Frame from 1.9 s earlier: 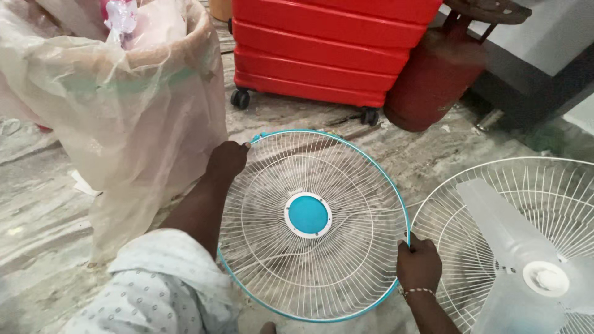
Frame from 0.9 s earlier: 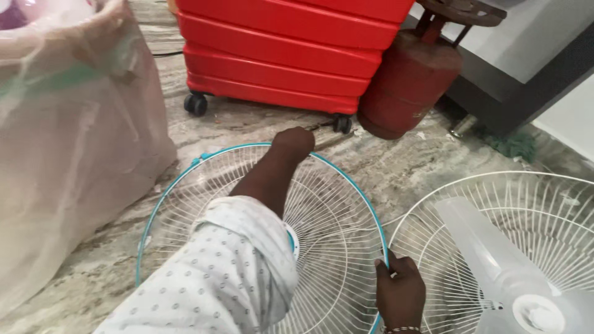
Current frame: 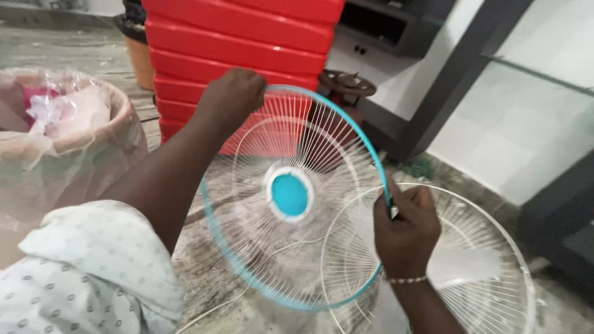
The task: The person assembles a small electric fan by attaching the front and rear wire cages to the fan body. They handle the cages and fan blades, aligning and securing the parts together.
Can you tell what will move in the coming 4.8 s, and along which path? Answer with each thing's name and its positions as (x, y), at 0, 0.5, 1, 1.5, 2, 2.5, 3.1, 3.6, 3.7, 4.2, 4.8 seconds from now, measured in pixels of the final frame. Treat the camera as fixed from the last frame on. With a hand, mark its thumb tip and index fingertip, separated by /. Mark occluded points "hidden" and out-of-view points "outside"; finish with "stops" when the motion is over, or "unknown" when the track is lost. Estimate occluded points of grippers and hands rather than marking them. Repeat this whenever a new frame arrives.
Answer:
white wire fan cage with blue rim and hub: (290, 195) (452, 210) (436, 243) (427, 250) (420, 253) stops
left hand: (259, 92)/(256, 88) (328, 155)/(337, 159) (335, 261)/(341, 253) (336, 271)/(337, 259) (332, 270)/(335, 260) (337, 269)/(336, 255) (336, 264)/(336, 258) (336, 269)/(338, 269) (336, 269)/(338, 268) (333, 266)/(334, 261) (334, 254)/(333, 253)
right hand: (381, 197)/(389, 176) (509, 306)/(496, 283) outside (545, 294)/(562, 287) (539, 278)/(534, 282) (538, 273)/(522, 283) (535, 271)/(521, 285) (535, 273)/(530, 281) (534, 271)/(528, 279) (535, 275)/(528, 284) (532, 275)/(529, 288)

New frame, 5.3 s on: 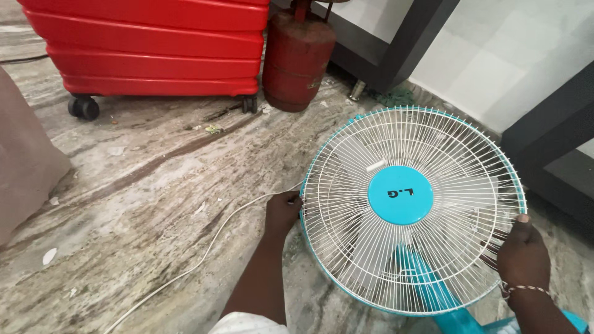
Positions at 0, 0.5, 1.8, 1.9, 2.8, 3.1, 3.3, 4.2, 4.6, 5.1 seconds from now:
left hand: (300, 199)/(300, 194) (302, 192)/(303, 185) (306, 174)/(311, 172) (307, 176)/(311, 175) (303, 176)/(309, 170) (307, 178)/(313, 173) (308, 179)/(314, 173) (309, 179)/(311, 177) (299, 174)/(304, 180) (298, 169)/(308, 181)
right hand: (523, 216)/(516, 228) (523, 217)/(524, 229) (532, 222)/(523, 227) (534, 222)/(525, 227) (521, 222)/(521, 221) (531, 220)/(526, 220) (534, 222)/(529, 220) (536, 218)/(531, 218) (526, 218)/(526, 221) (519, 214)/(524, 207)

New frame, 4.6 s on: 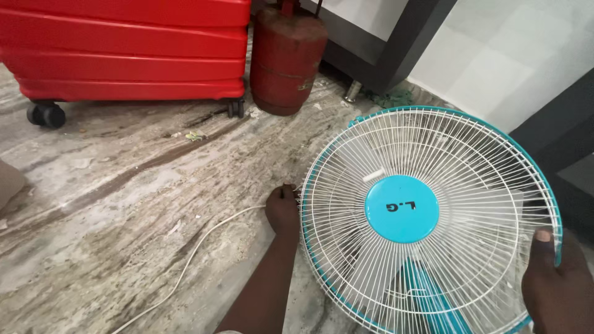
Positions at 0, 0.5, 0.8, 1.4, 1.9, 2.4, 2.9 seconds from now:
left hand: (288, 183)/(295, 190) (287, 179)/(299, 192) (288, 181)/(300, 195) (282, 177)/(295, 192) (378, 206)/(362, 184) (432, 157)/(395, 114) outside
right hand: (549, 238)/(548, 240) (542, 234)/(546, 225) (535, 235)/(550, 252) (523, 227)/outside (416, 227)/(453, 185) (446, 195)/(480, 144) outside

